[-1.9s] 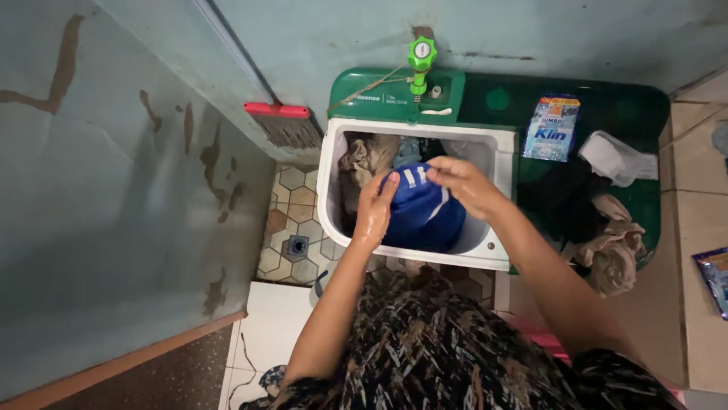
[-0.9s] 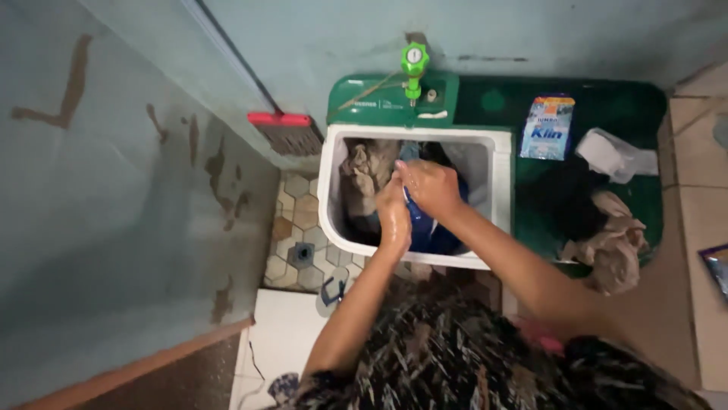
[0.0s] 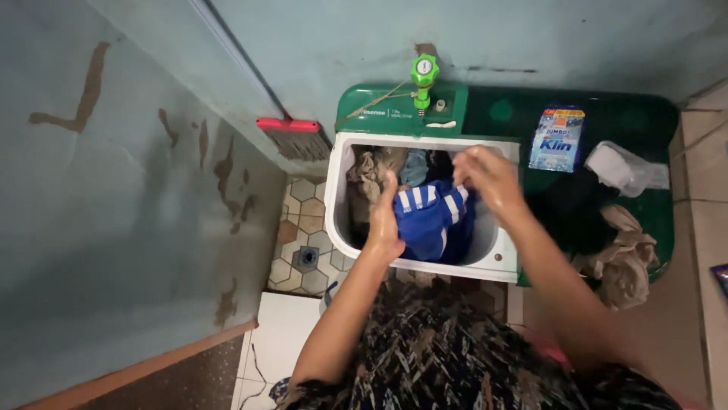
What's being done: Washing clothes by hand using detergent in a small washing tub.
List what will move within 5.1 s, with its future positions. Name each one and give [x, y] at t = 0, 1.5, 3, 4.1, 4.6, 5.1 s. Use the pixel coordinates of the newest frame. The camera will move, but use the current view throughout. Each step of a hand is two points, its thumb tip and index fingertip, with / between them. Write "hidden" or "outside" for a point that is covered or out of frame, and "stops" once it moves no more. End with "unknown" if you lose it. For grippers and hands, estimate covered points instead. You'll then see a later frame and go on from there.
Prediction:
left hand: [390, 174]/[412, 189] [410, 197]/[416, 203] [430, 197]/[447, 201] [408, 188]/[409, 211] [418, 187]/[430, 187] [419, 184]/[411, 179]
right hand: [460, 159]/[454, 169] [406, 212]/[422, 205] [436, 181]/[448, 195] [418, 203]/[425, 213] [429, 171]/[439, 181] [460, 181]/[455, 157]

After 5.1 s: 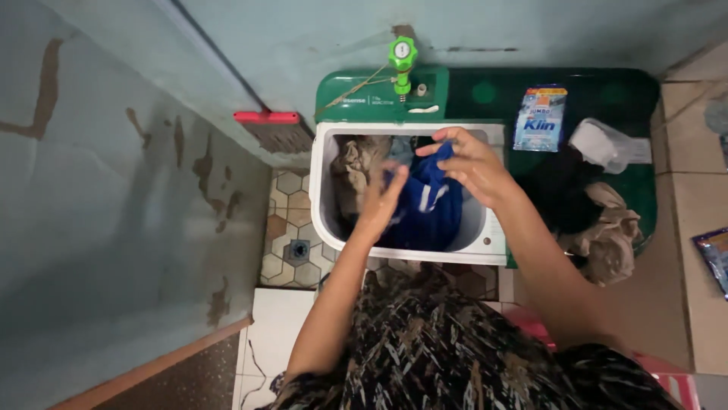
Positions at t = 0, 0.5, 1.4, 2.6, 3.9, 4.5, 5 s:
blue garment with white stripes: [427, 203] [422, 198] [422, 191] [414, 185] [434, 194] [406, 183] [399, 185]
left hand: [403, 172]/[396, 167] [384, 171]/[396, 164] [377, 167]/[396, 165] [381, 123]/[385, 123] [405, 174]/[399, 164] [357, 145]/[391, 146] [353, 152]/[386, 144]
right hand: [445, 165]/[438, 142] [450, 182]/[440, 150] [460, 155]/[439, 158] [409, 112]/[414, 107] [398, 148]/[405, 162] [416, 141]/[409, 145] [409, 203]/[409, 155]

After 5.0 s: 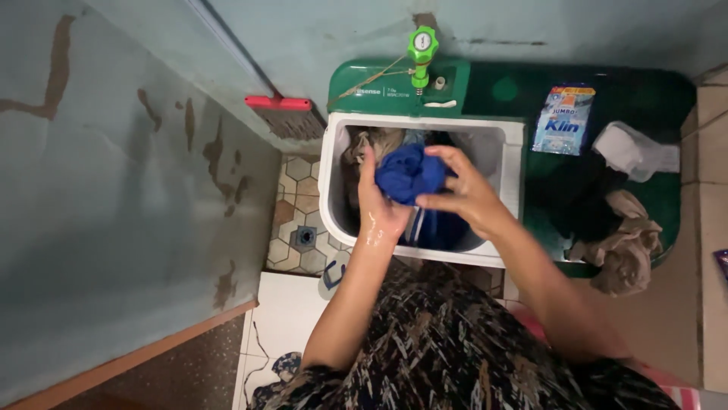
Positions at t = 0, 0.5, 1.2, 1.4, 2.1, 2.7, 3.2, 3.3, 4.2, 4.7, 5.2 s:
blue garment with white stripes: [414, 186] [426, 184] [433, 196] [435, 197] [434, 194] [430, 198] [415, 182] [417, 182] [433, 198] [414, 215] [425, 202]
Klin detergent packet: [563, 120] [563, 120] [563, 120] [563, 120] [555, 125] [502, 152] [462, 215] [461, 213] [582, 118] [578, 123] [578, 123]
left hand: [367, 149]/[402, 142] [400, 169]/[416, 162] [381, 208]/[385, 213] [381, 184]/[389, 178] [371, 184]/[417, 181] [402, 188]/[396, 176] [448, 202]/[437, 209] [445, 201]/[434, 210] [376, 170]/[420, 169] [389, 175]/[429, 161] [363, 162]/[388, 167]
right hand: [423, 206]/[426, 155] [428, 188]/[451, 161] [482, 171]/[459, 163] [493, 169]/[462, 165] [559, 125]/[596, 109] [517, 145]/[520, 149] [461, 202]/[456, 195] [461, 199]/[457, 191] [552, 121]/[539, 113] [411, 163]/[401, 141] [421, 167]/[429, 171]

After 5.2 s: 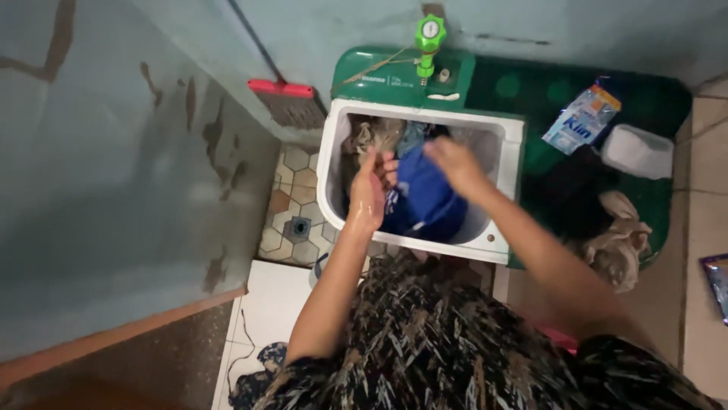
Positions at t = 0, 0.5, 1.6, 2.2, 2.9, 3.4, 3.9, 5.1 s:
blue garment with white stripes: [425, 194] [434, 194] [430, 171] [424, 188] [434, 200] [437, 191] [429, 198] [433, 197]
left hand: [367, 150]/[390, 158] [389, 181]/[407, 177] [417, 118]/[414, 113] [376, 141]/[390, 136] [384, 170]/[401, 165] [370, 159]/[396, 157] [388, 168]/[403, 168] [419, 205]/[407, 167]
right hand: [423, 159]/[430, 165] [384, 180]/[399, 189] [455, 102]/[441, 106] [377, 165]/[385, 155] [387, 179]/[384, 173] [387, 172]/[388, 157] [377, 192]/[390, 185] [464, 130]/[458, 133]

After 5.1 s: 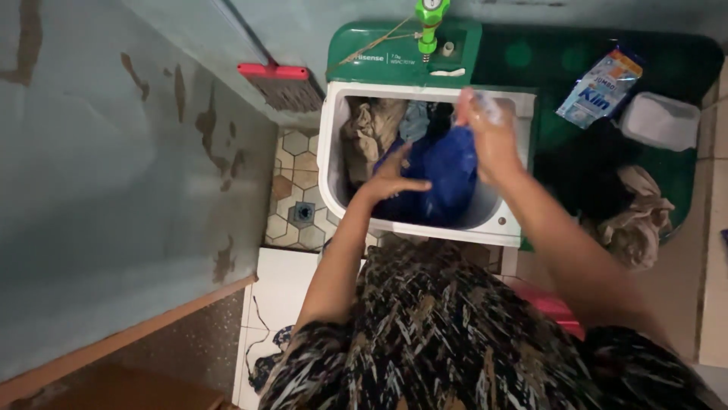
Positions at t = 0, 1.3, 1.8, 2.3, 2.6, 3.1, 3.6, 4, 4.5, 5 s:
blue garment with white stripes: [438, 177] [439, 153] [430, 154] [424, 170] [418, 168] [436, 180] [431, 179] [429, 174] [432, 173] [438, 181]
left hand: [423, 185]/[408, 145] [411, 148]/[401, 132] [357, 127]/[386, 123] [418, 140]/[421, 140] [390, 142]/[390, 135] [407, 162]/[410, 161] [390, 138]/[405, 146] [411, 149]/[418, 147] [401, 119]/[430, 127] [427, 138]/[439, 142]
right hand: [470, 104]/[463, 107] [457, 118]/[450, 108] [481, 116]/[462, 122] [440, 139]/[453, 130] [429, 162]/[436, 149] [438, 178]/[434, 155] [434, 153]/[436, 151] [402, 159]/[412, 164] [431, 122]/[430, 134] [410, 143]/[422, 143]

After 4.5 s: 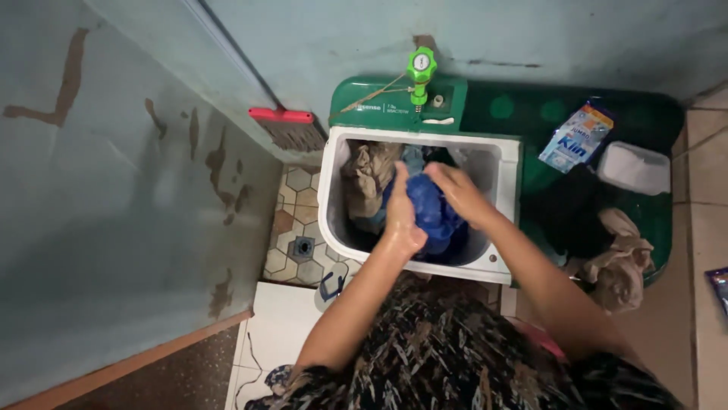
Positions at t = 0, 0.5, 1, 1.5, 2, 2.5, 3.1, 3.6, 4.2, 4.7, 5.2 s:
blue garment with white stripes: [432, 214] [438, 222] [443, 203] [443, 221] [477, 204] [477, 212] [437, 219] [434, 199] [445, 203] [422, 198] [436, 203]
left hand: [404, 163]/[430, 172] [428, 181]/[439, 185] [414, 193]/[418, 200] [422, 182]/[433, 180] [435, 180]/[432, 192] [433, 176]/[437, 177] [414, 185]/[426, 190] [409, 181]/[425, 191] [410, 162]/[421, 170] [395, 141]/[390, 135] [400, 160]/[414, 153]
right hand: [431, 168]/[430, 178] [412, 186]/[423, 186] [415, 206]/[420, 200] [428, 173]/[433, 178] [501, 140]/[492, 160] [507, 168]/[495, 167] [433, 195]/[437, 187] [421, 181]/[427, 195] [409, 186]/[415, 189] [420, 127]/[419, 125] [392, 172]/[401, 171]

